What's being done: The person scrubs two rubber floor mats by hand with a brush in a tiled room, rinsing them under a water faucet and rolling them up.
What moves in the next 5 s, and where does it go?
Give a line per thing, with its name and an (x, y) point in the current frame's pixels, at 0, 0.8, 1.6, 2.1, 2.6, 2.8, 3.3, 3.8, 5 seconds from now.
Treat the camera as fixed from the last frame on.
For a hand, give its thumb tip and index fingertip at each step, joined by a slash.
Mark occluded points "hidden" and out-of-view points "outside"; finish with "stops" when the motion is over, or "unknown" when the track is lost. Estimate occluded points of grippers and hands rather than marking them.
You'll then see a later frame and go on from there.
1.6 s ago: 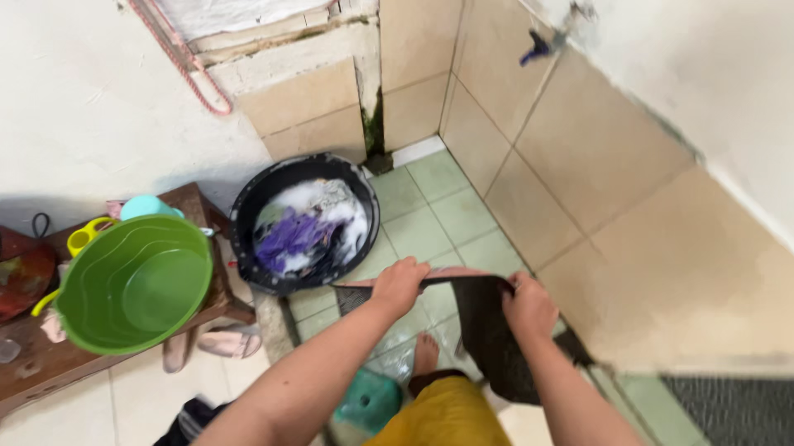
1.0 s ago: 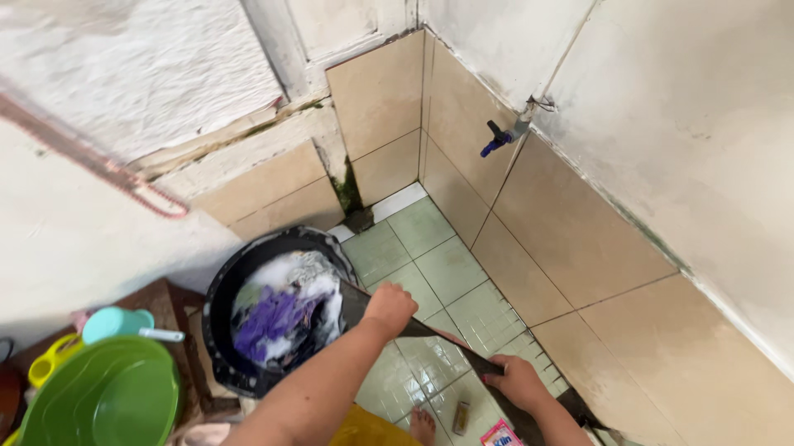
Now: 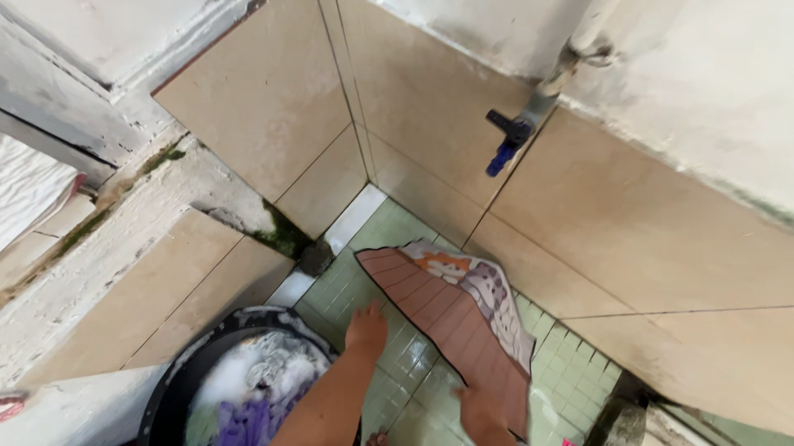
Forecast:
brown floor mat with cartoon cats: (465, 316) (444, 318) (444, 318) (444, 318) (444, 318) (444, 318) (444, 318) (426, 313) (422, 304)
wooden scrub brush: hidden hidden hidden hidden hidden hidden hidden (400, 292) (398, 342)
left hand: (380, 327)/(378, 313) (453, 214)/(455, 193) (435, 230)/(432, 230) (411, 288)/(410, 285) (417, 296)/(417, 291) (427, 310)/(428, 302) (428, 358)/(433, 345) (405, 364)/(404, 340) (409, 369)/(395, 347)
right hand: (470, 403)/(453, 388) (483, 140)/(513, 109) (443, 230)/(429, 228) (408, 281)/(408, 279) (415, 294)/(410, 288) (443, 323)/(444, 312) (456, 348)/(458, 342) (408, 284)/(413, 285) (395, 355)/(410, 332)

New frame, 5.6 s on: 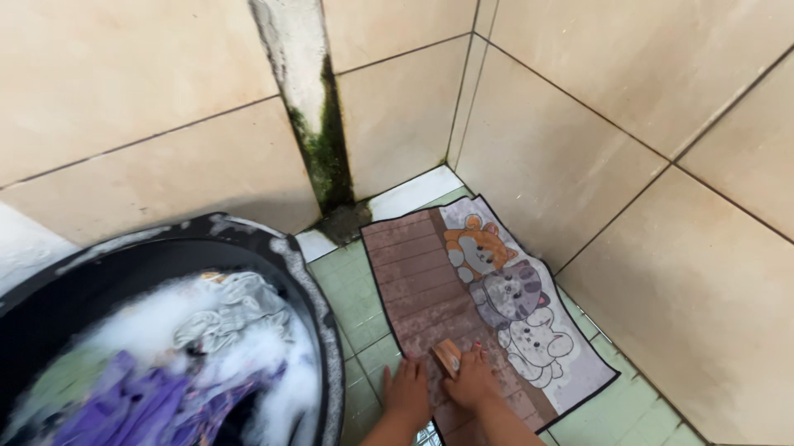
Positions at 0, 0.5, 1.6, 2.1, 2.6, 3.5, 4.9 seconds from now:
brown floor mat with cartoon cats: (478, 316) (479, 316) (485, 359) (472, 312) (465, 297) (455, 293) (454, 287)
wooden scrub brush: (449, 359) (451, 337) (500, 307) (483, 319) (489, 333) (484, 327) (482, 321)
left hand: (430, 404)/(420, 357) (435, 374)/(438, 344) (451, 397)/(451, 377) (477, 428)/(468, 373) (430, 392)/(439, 350) (421, 368)/(413, 360) (439, 431)/(432, 376)
right hand: (446, 381)/(465, 350) (446, 341)/(457, 331) (518, 292)/(495, 296) (493, 308)/(483, 312) (484, 342)/(497, 317) (475, 341)/(492, 319) (478, 332)/(484, 309)

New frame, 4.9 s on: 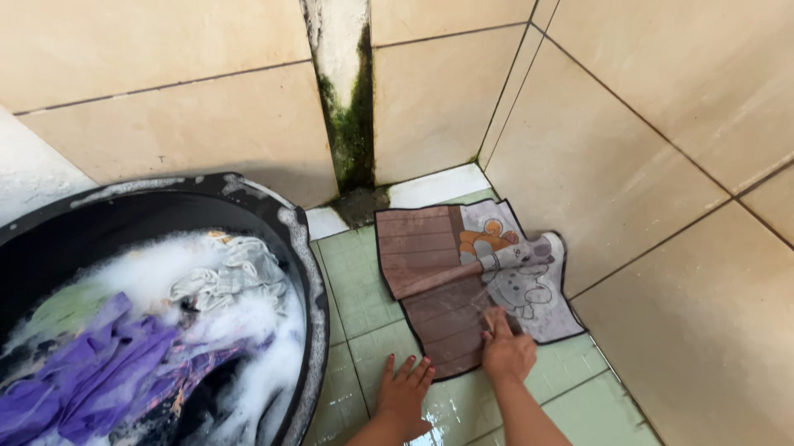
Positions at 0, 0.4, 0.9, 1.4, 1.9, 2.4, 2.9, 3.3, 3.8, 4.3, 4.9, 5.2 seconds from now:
wooden scrub brush: (494, 323) (507, 325) (463, 336) (465, 346) (475, 333) (449, 348) (480, 319) (486, 311) (513, 312) (505, 309) (466, 316) (522, 322)
left hand: (429, 428)/(431, 370) (429, 426)/(434, 368) (413, 345)/(430, 327) (425, 348)/(431, 316) (438, 390)/(447, 360) (429, 423)/(436, 374) (432, 392)/(437, 371) (427, 402)/(433, 372) (423, 428)/(435, 371) stops
right hand: (487, 334)/(498, 311) (499, 332)/(508, 309) (460, 354)/(476, 331) (475, 355)/(474, 350) (465, 340)/(484, 332) (459, 364)/(462, 343) (477, 333)/(471, 327) (481, 332)/(492, 337) (492, 320)/(507, 307) (486, 314)/(503, 296) (462, 328)/(473, 322) (517, 339)/(526, 311)

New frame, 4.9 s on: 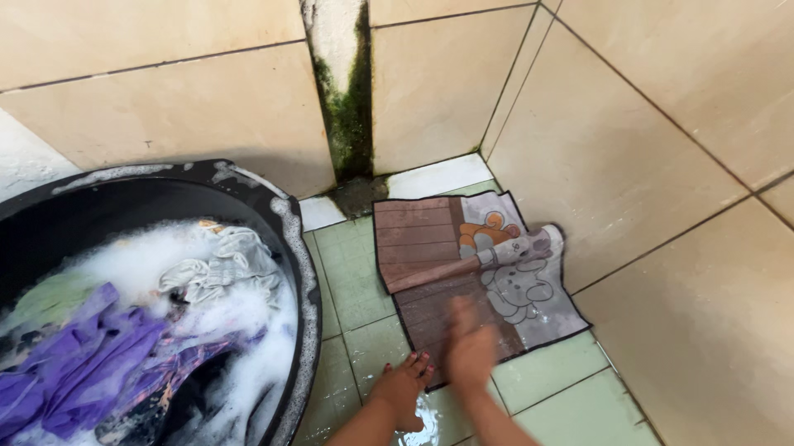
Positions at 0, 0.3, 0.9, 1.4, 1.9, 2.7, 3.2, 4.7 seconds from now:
brown floor mat with cartoon cats: (471, 282) (472, 281) (446, 289) (447, 296) (453, 293) (451, 295) (456, 299) (463, 331)
wooden scrub brush: (463, 316) (521, 322) (515, 351) (539, 381) (511, 363) (494, 313) (478, 319) (517, 315)
left hand: (416, 428)/(429, 369) (417, 431)/(428, 367) (413, 407)/(418, 361) (397, 397)/(417, 366) (396, 396)/(418, 366) (401, 411)/(417, 370) (412, 421)/(423, 384) (395, 426)/(396, 361)
right hand: (458, 328)/(471, 322) (515, 340)/(525, 312) (499, 367)/(510, 344) (514, 385)/(537, 360) (493, 363)/(503, 356) (490, 332)/(489, 304) (471, 336)/(476, 322) (506, 331)/(519, 307)

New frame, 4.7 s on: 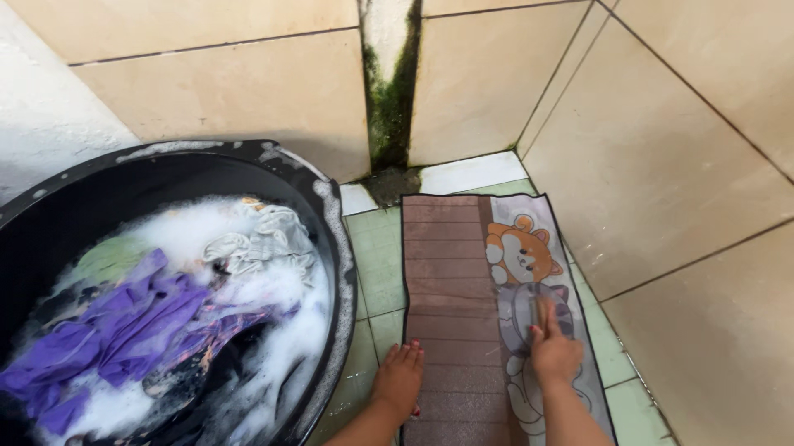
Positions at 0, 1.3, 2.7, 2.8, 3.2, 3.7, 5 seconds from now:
wooden scrub brush: (546, 315) (410, 308) (601, 349) (551, 333) (595, 345) (528, 301) (525, 295)
right hand: (534, 329)/(549, 307) (426, 326)/(428, 303) (575, 349)/(599, 329) (538, 344)/(550, 324) (583, 354)/(601, 332) (525, 312)/(528, 325) (520, 318)/(523, 294)

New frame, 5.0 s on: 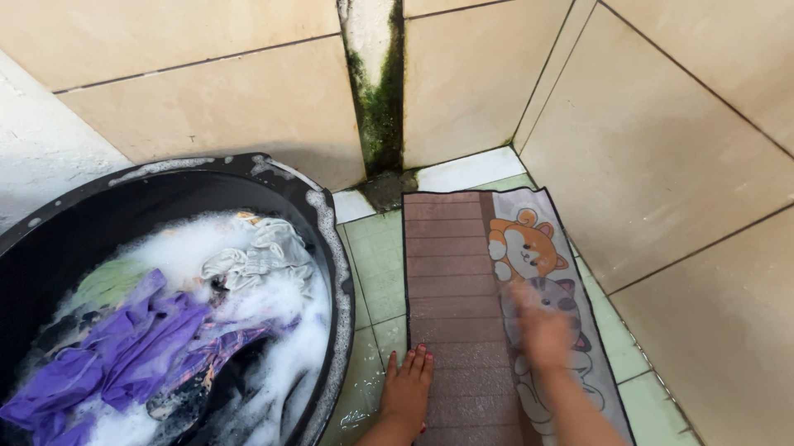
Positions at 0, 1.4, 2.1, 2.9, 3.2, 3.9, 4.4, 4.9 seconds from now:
brown floor mat with cartoon cats: (496, 316) (490, 315) (517, 346) (515, 343) (509, 340) (511, 342) (509, 332) (509, 328)
wooden scrub brush: (524, 299) (525, 310) (528, 330) (458, 311) (594, 336) (506, 310) (578, 313) (596, 321)
left hand: (418, 426)/(429, 354) (436, 358)/(444, 304) (449, 383)/(440, 320) (422, 377)/(432, 315) (421, 383)/(430, 314) stops
right hand: (519, 322)/(521, 298) (526, 334)/(541, 321) (520, 345)/(539, 341) (459, 332)/(463, 302) (571, 340)/(586, 310) (503, 313)/(502, 332) (559, 320)/(570, 306) (582, 327)/(582, 318)

